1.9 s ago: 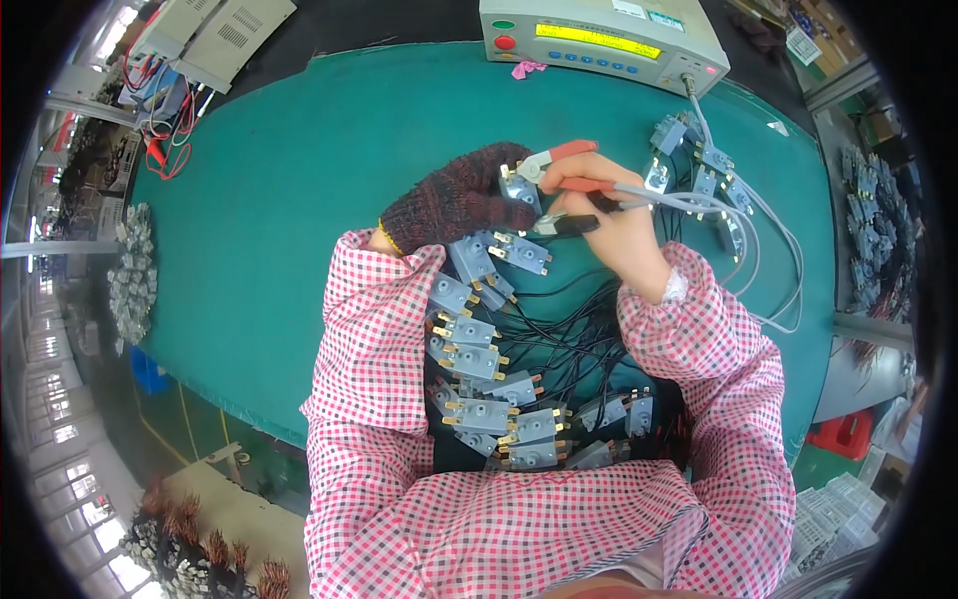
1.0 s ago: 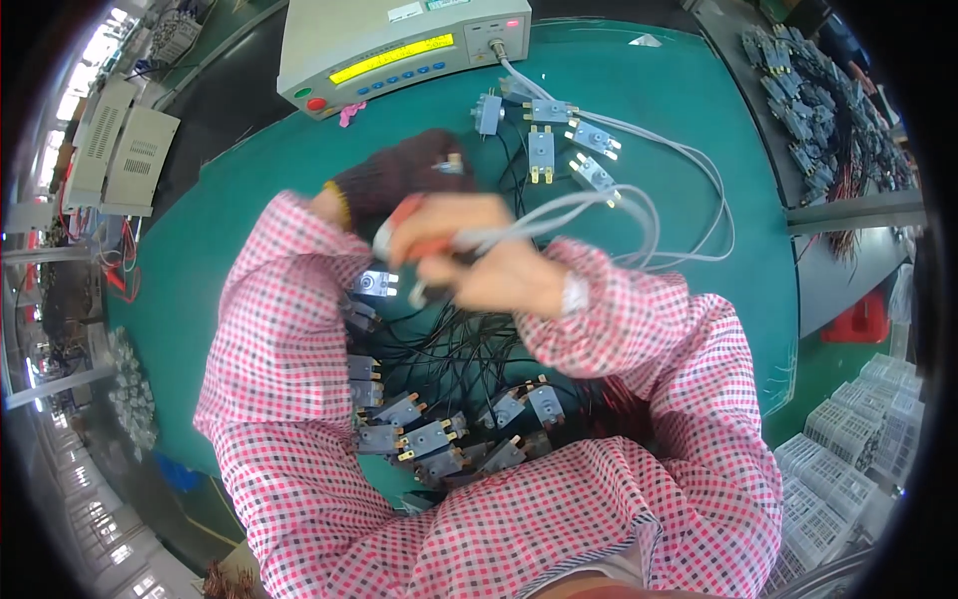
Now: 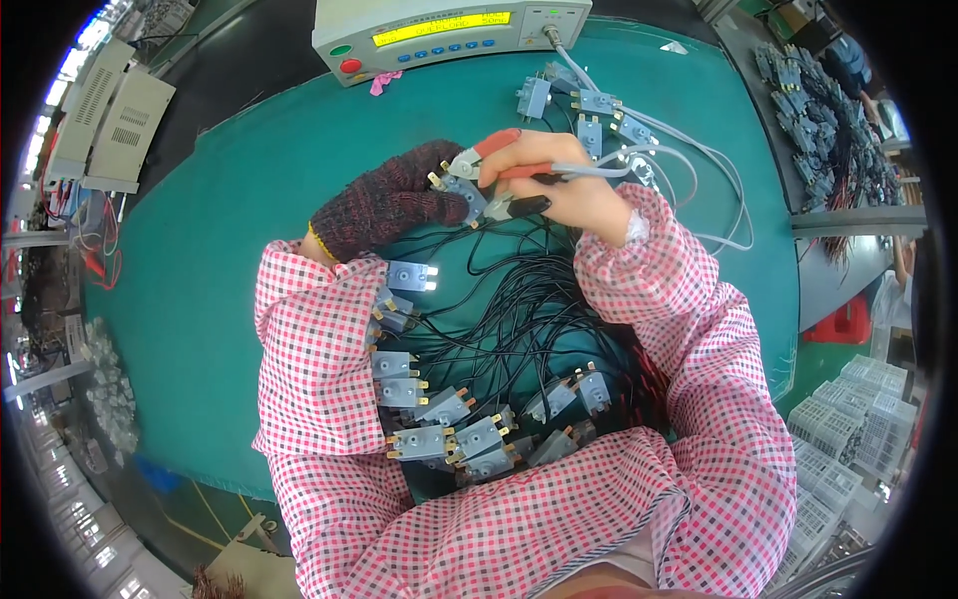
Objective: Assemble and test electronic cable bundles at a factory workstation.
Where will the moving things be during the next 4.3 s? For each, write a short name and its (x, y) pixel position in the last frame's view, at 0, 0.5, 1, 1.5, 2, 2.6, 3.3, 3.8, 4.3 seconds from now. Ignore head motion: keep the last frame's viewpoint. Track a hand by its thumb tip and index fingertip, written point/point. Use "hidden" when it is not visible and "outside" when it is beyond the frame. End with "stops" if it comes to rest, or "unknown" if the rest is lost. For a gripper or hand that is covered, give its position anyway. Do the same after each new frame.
red and black test clips with grey leads: (501, 175) (487, 175) (441, 200) (501, 170) (494, 166) (487, 174) (479, 177) (478, 177) (438, 197)
grey relay module with black wires: (461, 195) (514, 199) hidden hidden hidden hidden hidden hidden hidden
grey relay module with black wires: (533, 99) (533, 99) (528, 91) (445, 176) (433, 197) (439, 201) (436, 205) (433, 209) (374, 215)
left hand: (461, 215)/(477, 157) (466, 218)/(485, 168) (529, 109)/(501, 92) (435, 185)/(456, 158) (438, 187)/(452, 162) (443, 185)/(441, 153) (434, 195)/(440, 155) (426, 201)/(434, 163) (440, 118)/(439, 113)
right hand: (510, 184)/(488, 178) (489, 190)/(472, 187) (454, 224)/(433, 212) (506, 173)/(489, 165) (491, 171)/(474, 160) (489, 183)/(471, 169) (471, 187)/(460, 176) (472, 196)/(461, 177) (446, 213)/(432, 203)

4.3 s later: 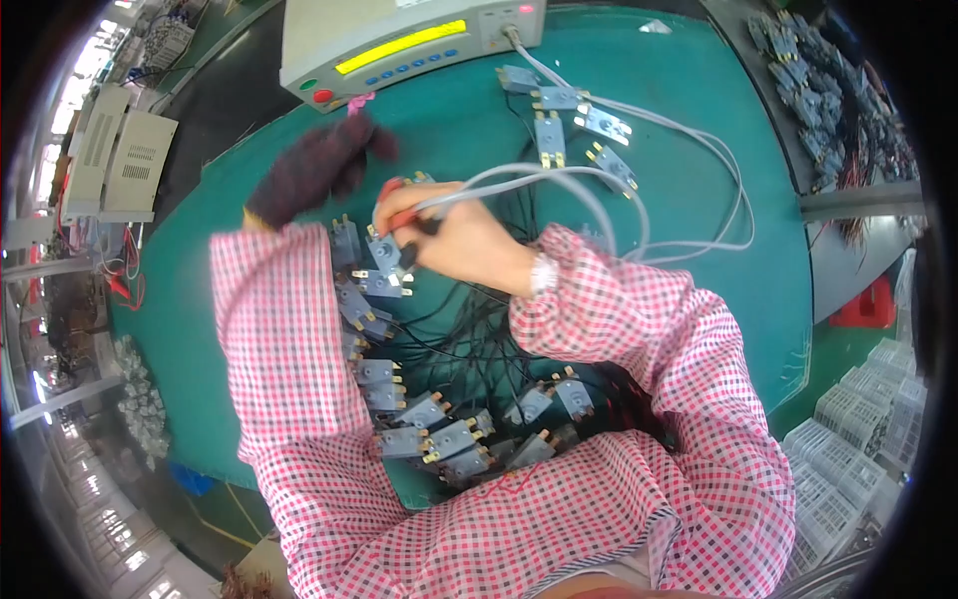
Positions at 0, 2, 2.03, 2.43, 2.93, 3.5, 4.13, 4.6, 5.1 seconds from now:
red and black test clips with grey leads: (401, 220) (388, 225) (394, 221) (397, 222) (388, 229) (402, 203) (419, 175) (364, 185) (387, 181)
grey relay module with black wires: (518, 79) (346, 238) (351, 234) (363, 226) (355, 229) hidden hidden hidden hidden
grey relay module with black wires: (558, 97) (558, 97) (558, 97) (558, 97) (558, 97) (559, 96) (355, 192) (356, 218) (361, 203)
left hand: (397, 145)/(402, 137) (346, 252)/(369, 209) (347, 250)/(371, 208) (367, 243)/(379, 210) (364, 255)/(373, 209) (551, 108)/(541, 85) (360, 187)/(387, 180) (358, 210)/(366, 188) (364, 217)/(362, 193)
right hand: (410, 234)/(395, 226) (393, 234)/(378, 221) (394, 233)/(380, 220) (399, 226)/(377, 220) (389, 240)/(373, 234) (373, 317)/(330, 297) (413, 180)/(396, 174) (386, 204)/(365, 192) (395, 195)/(379, 193)

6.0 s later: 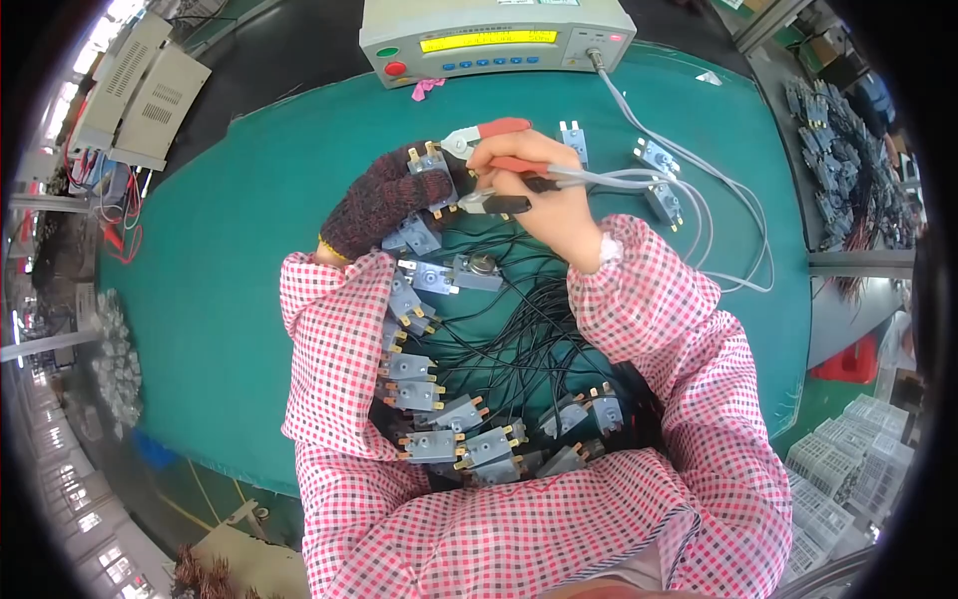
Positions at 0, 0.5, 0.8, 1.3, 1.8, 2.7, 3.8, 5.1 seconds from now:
red and black test clips with grey leads: (495, 166) (500, 162) (499, 164) (485, 173) (488, 171) (644, 91) (539, 182) (775, 384)
grey relay module with black wires: (573, 144) (573, 144) (573, 144) (573, 144) (573, 144) hidden (469, 216) hidden
left hand: (443, 181)/(455, 164) (447, 182)/(456, 169) (450, 181)/(461, 165) (446, 195)/(460, 175) (450, 182)/(459, 167) (569, 153)/(574, 151) (409, 159)/(480, 180) (499, 234)/(494, 214)
right hand: (497, 169)/(478, 161) (499, 165)/(479, 158) (496, 166)/(479, 158) (482, 178)/(464, 167) (480, 182)/(463, 167) (649, 84)/(644, 70) (539, 187)/(516, 177) (845, 268)/(850, 270)

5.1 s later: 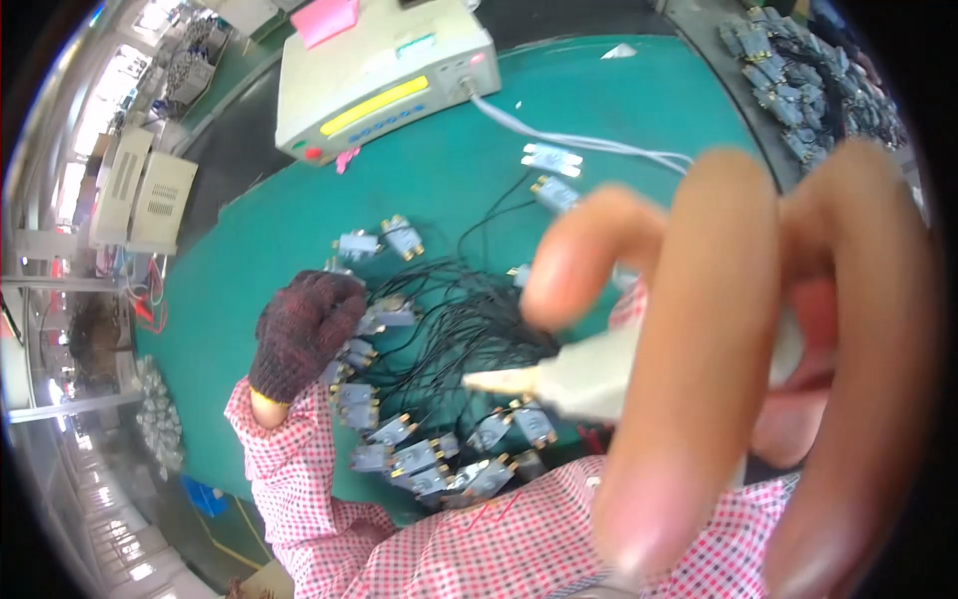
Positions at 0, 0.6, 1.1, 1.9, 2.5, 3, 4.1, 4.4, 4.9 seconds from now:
red and black test clips with grey leads: (659, 374) (709, 355) (738, 343) (537, 222) (369, 274) (347, 272) (352, 264) (356, 259) (348, 272)
grey relay module with black wires: (551, 159) (551, 159) (551, 159) (330, 216) hidden hidden (323, 280) (341, 260) (346, 267)
left hand: (356, 305)/(354, 289) (352, 291)/(339, 288) (463, 204)/(442, 198) (354, 230)/(335, 194) (341, 278)/(355, 250) (344, 287)/(330, 259) (279, 260)/(313, 227) (316, 248)/(333, 216) (359, 256)/(328, 227)
right hand: (733, 199)/(727, 200) (765, 351)/(783, 386) (759, 216)/(785, 229) (526, 212)/(513, 206) (350, 288)/(353, 292) (339, 290)/(327, 284) (366, 268)/(328, 260) (378, 260)/(336, 252) (361, 274)/(326, 273)

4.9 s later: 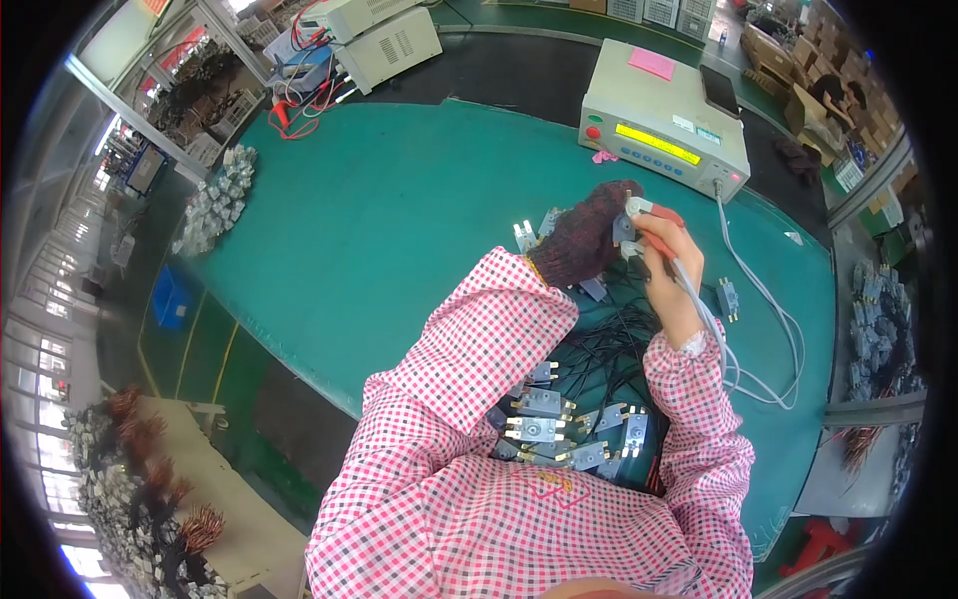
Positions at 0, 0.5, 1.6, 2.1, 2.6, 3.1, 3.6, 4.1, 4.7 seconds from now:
red and black test clips with grey leads: (648, 232) (666, 235) (761, 279) (683, 285) (687, 288) stops
grey relay module with black wires: (728, 298) hidden (701, 271) (646, 264) stops
left hand: (633, 230)/(637, 194) (617, 212)/(621, 190) (711, 268)/(678, 290) (638, 216)/(659, 231) (641, 267)/(641, 217) (636, 278)/(638, 223) (633, 279)/(636, 222) (643, 277)/(634, 222) (641, 278)/(643, 218)
right hand: (648, 241)/(640, 218) (670, 246)/(657, 221) (771, 282)/(771, 259) (684, 289)/(679, 268) (688, 293)/(683, 273) (692, 291)/(686, 272) (697, 293)/(690, 273) (694, 292)/(692, 271) (688, 298)/(691, 271)

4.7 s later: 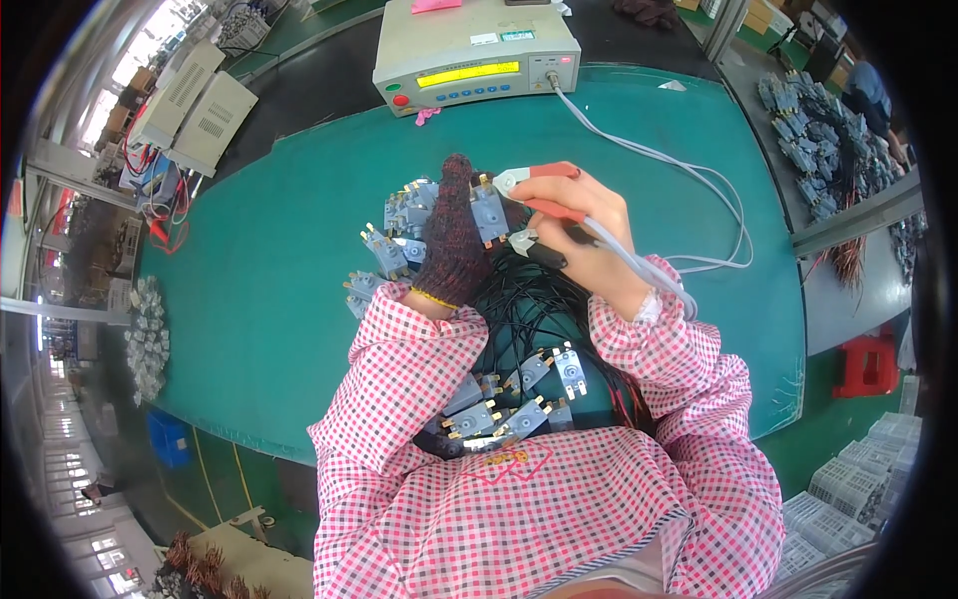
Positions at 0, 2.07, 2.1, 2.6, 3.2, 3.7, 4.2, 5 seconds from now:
red and black test clips with grey leads: (537, 210) (582, 166) (581, 166) (577, 170) (579, 169) (574, 170) (576, 166) (568, 175)
grey relay module with black wires: (488, 213) (518, 162) (518, 163) (521, 169) (524, 170) (518, 174) stops
left hand: (503, 215)/(471, 158) (486, 121)/(530, 131) (486, 125)/(529, 133) (485, 128)/(529, 134) (484, 127)/(533, 137) (482, 132)/(525, 138) (487, 128)/(528, 142) (472, 126)/(523, 137)
right hand: (542, 219)/(522, 192) (588, 167)/(572, 143) (582, 169)/(565, 145) (583, 175)/(564, 151) (584, 174)/(566, 150) (576, 176)/(562, 151) (578, 171)/(566, 147) (566, 184)/(554, 157)

